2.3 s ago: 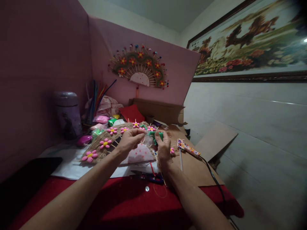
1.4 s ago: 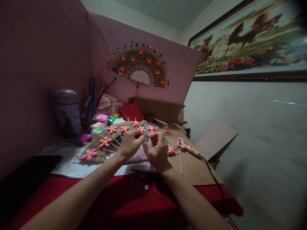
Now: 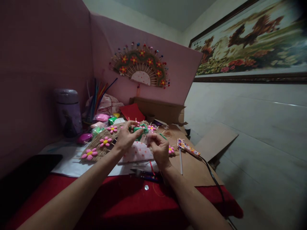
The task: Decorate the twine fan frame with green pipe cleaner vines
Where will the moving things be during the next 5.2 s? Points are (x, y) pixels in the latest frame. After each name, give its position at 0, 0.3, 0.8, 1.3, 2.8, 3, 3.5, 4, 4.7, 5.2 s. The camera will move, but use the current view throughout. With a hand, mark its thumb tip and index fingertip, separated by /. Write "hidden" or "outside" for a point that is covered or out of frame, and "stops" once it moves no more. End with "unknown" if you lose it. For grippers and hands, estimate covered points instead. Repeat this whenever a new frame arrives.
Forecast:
left hand: (144, 129)/(139, 127) (148, 137)/(145, 140) (146, 138)/(144, 143) (149, 139)/(146, 145) (148, 132)/(147, 132) (148, 133)/(146, 132) (147, 132)/(146, 132) (145, 130)/(145, 130) (143, 132)/(142, 132) (144, 132)/(144, 133)
right hand: (149, 139)/(146, 137) (152, 140)/(146, 137) (153, 144)/(144, 133) (151, 140)/(145, 141) (151, 138)/(146, 136) (148, 139)/(145, 136) (151, 138)/(145, 136) (150, 137)/(146, 134) (150, 140)/(143, 135) (149, 141)/(143, 139)

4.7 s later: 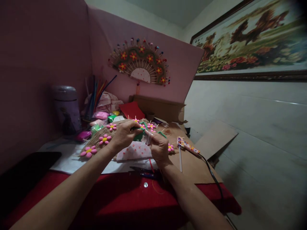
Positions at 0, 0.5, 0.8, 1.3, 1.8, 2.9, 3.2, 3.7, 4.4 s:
clear plastic bag of green clay: (141, 136) (140, 137) (140, 135) (141, 137) (143, 140) (141, 137) (140, 136) (140, 157) (137, 164)
small piece of green clay: hidden hidden hidden hidden hidden hidden (155, 131) (149, 133) (140, 137)
left hand: (142, 130)/(141, 130) (143, 130)/(143, 131) (142, 128)/(142, 128) (141, 130)/(142, 131) (144, 134)/(143, 137) (142, 130)/(141, 133) (140, 128)/(138, 132) (145, 150)/(143, 151) (145, 130)/(146, 130)
right hand: (149, 138)/(142, 133) (148, 139)/(142, 136) (150, 137)/(145, 134) (143, 138)/(144, 138) (143, 139)/(145, 139) (147, 136)/(147, 137) (158, 128)/(156, 128) (159, 126)/(158, 128) (143, 140)/(139, 133)

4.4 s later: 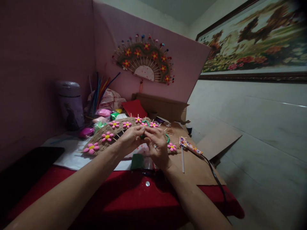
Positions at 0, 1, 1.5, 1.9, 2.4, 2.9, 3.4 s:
left hand: (148, 129)/(150, 129) (148, 133)/(148, 128) (146, 126)/(150, 128) (149, 127)/(149, 130) (152, 131)/(151, 132) (151, 129)/(148, 133) (158, 135)/(151, 145)
right hand: (147, 139)/(142, 132) (157, 134)/(152, 133) (157, 134)/(151, 132) (164, 131)/(155, 131) (167, 126)/(158, 130) stops

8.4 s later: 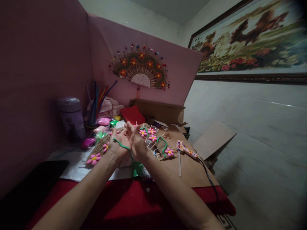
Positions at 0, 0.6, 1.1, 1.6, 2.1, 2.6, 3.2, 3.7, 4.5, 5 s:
small piece of green clay: (125, 147) (121, 143) (126, 146) (129, 144) (140, 134) (146, 137) (145, 138) (143, 141) stops
left hand: (117, 124)/(131, 121) (113, 126)/(128, 126) (123, 127)/(127, 129) (117, 124)/(124, 124) (135, 128)/(142, 135) (146, 139)/(146, 139) (138, 130)/(140, 128) (146, 135)/(147, 142) (146, 135)/(146, 141) (147, 136)/(147, 144)
right hand: (137, 129)/(127, 120) (123, 139)/(125, 144) (127, 136)/(128, 141) (132, 136)/(134, 137) (146, 125)/(146, 125) (152, 128)/(151, 130) (149, 134)/(152, 131) (146, 137)/(148, 136) (150, 135)/(145, 133) (148, 136)/(145, 134)

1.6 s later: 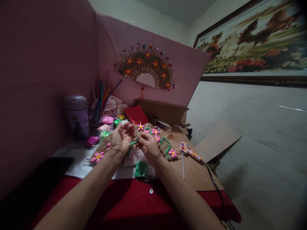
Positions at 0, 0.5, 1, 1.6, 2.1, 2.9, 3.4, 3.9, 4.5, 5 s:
small piece of green clay: (134, 143) (145, 134) (150, 137) (149, 138) (147, 141) stops
left hand: (121, 123)/(128, 123) (140, 127)/(147, 134) (150, 139)/(150, 139) (143, 130)/(145, 128) (151, 135)/(152, 142) (151, 135)/(151, 141) (152, 136)/(152, 145) (152, 135)/(153, 143) (153, 136)/(151, 143) (151, 132)/(152, 146)
right hand: (137, 136)/(138, 137) (151, 125)/(151, 125) (156, 128)/(155, 130) (154, 134)/(157, 131) (151, 137)/(152, 136) (155, 135)/(150, 133) (153, 136)/(149, 134) (155, 135)/(152, 135) stops

